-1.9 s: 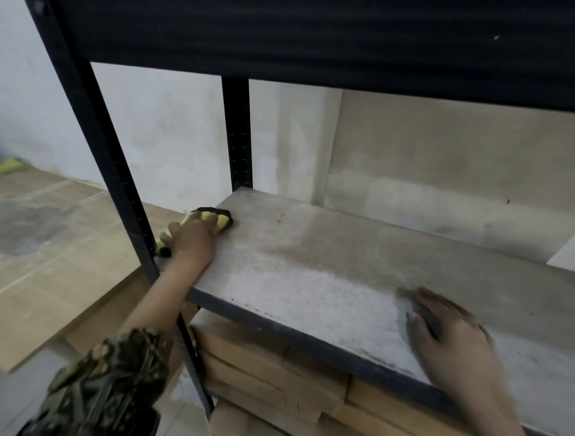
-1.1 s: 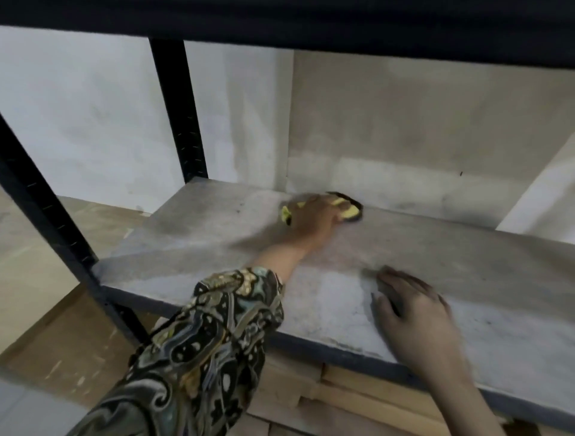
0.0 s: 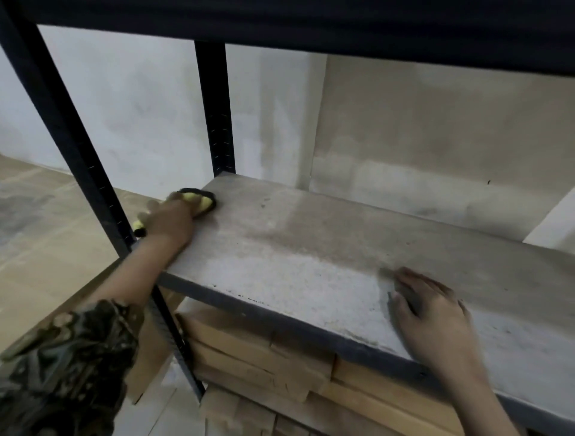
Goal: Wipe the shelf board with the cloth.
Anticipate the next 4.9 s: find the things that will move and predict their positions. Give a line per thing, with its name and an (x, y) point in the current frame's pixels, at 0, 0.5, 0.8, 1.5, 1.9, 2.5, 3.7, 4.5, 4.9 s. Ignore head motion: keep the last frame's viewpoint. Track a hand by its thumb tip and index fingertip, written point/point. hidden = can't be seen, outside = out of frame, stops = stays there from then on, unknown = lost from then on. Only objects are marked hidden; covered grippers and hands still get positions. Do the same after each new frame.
yellow cloth with black trim: (180, 209) (203, 224) (410, 347) (367, 300) (361, 238) (427, 255) (411, 333) (410, 224) (416, 234)
left hand: (184, 210)/(189, 198) (228, 229)/(229, 211) (435, 386)/(442, 359) (310, 267)/(304, 243) (301, 268)/(302, 244) (296, 270)/(304, 244) (323, 265)/(325, 247) (318, 272)/(325, 249) (319, 273)/(325, 252)
right hand: (393, 292)/(394, 276) (462, 313)/(457, 290) (469, 310)/(461, 294) (368, 320)/(350, 278) (354, 249)/(348, 224) (417, 267)/(412, 233) (403, 358)/(377, 312) (406, 201)/(404, 201) (408, 236)/(402, 226)

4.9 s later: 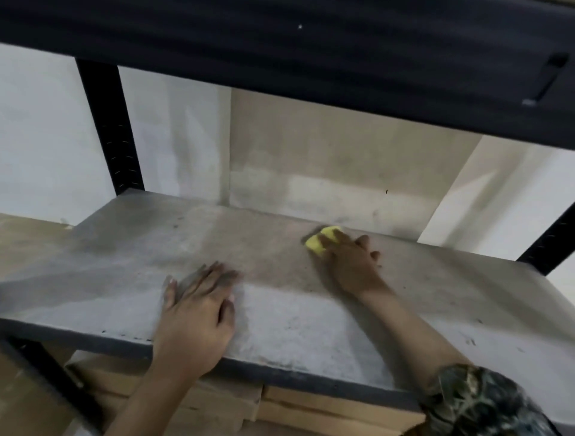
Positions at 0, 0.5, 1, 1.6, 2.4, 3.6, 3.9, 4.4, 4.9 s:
yellow cloth with black trim: (329, 244) (282, 244) (409, 244) (272, 322) (475, 320) (361, 258) (458, 257) outside (486, 324)
left hand: (228, 298)/(239, 273) (229, 298)/(240, 268) (241, 302)/(242, 266) (226, 302)/(239, 271) (277, 291)/(277, 271) (394, 330)/(377, 298) (390, 329)/(373, 299) (388, 325)/(376, 296) (390, 314)/(388, 290)
right hand: (322, 247)/(317, 236) (281, 243)/(273, 230) (410, 241)/(417, 242) (266, 333)/(255, 301) (466, 302)/(464, 298) (358, 274)/(353, 247) (460, 264)/(452, 251) outside/(572, 264) (481, 312)/(483, 309)

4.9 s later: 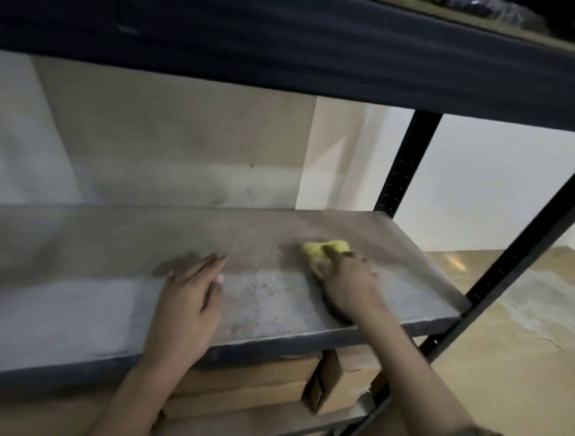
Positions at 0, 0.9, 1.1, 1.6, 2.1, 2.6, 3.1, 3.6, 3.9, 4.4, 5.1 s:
yellow cloth with black trim: (329, 265) (78, 300) outside (158, 288) outside (20, 290) outside (34, 253) outside (83, 255) outside
left hand: (220, 275)/(229, 254) (63, 327)/(91, 285) outside (159, 297)/(162, 266) outside (34, 288)/(48, 259) outside (34, 258)/(52, 234) outside (105, 263)/(125, 238) outside
right hand: (320, 255)/(330, 254) (261, 273)/(260, 269) (226, 276)/(224, 267) (191, 288)/(193, 270) (188, 286)/(190, 267) (147, 291)/(149, 271) (148, 293)/(147, 271) (144, 292)/(143, 270) (146, 292)/(144, 271) (143, 286)/(148, 269) (145, 287)/(148, 265)

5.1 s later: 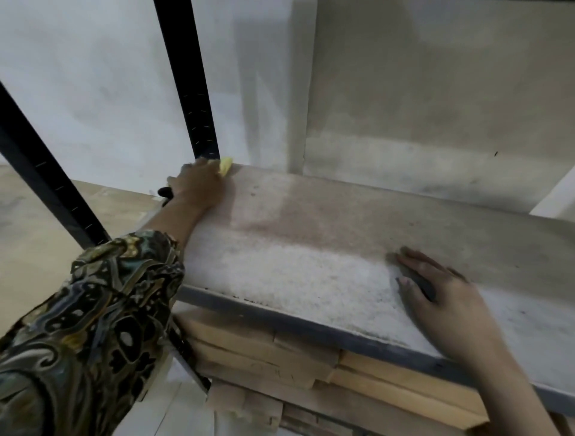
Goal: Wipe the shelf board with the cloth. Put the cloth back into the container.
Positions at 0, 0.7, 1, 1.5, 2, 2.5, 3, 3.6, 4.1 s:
yellow cloth with black trim: (208, 174) (265, 251) (179, 220) (252, 267) outside outside outside outside outside
left hand: (216, 175)/(219, 165) (276, 260)/(288, 229) (186, 224)/(196, 205) (253, 276)/(258, 236) outside outside outside outside outside
right hand: (401, 278)/(395, 254) (401, 279)/(393, 258) (403, 283)/(398, 260) (429, 314)/(428, 297) outside unknown

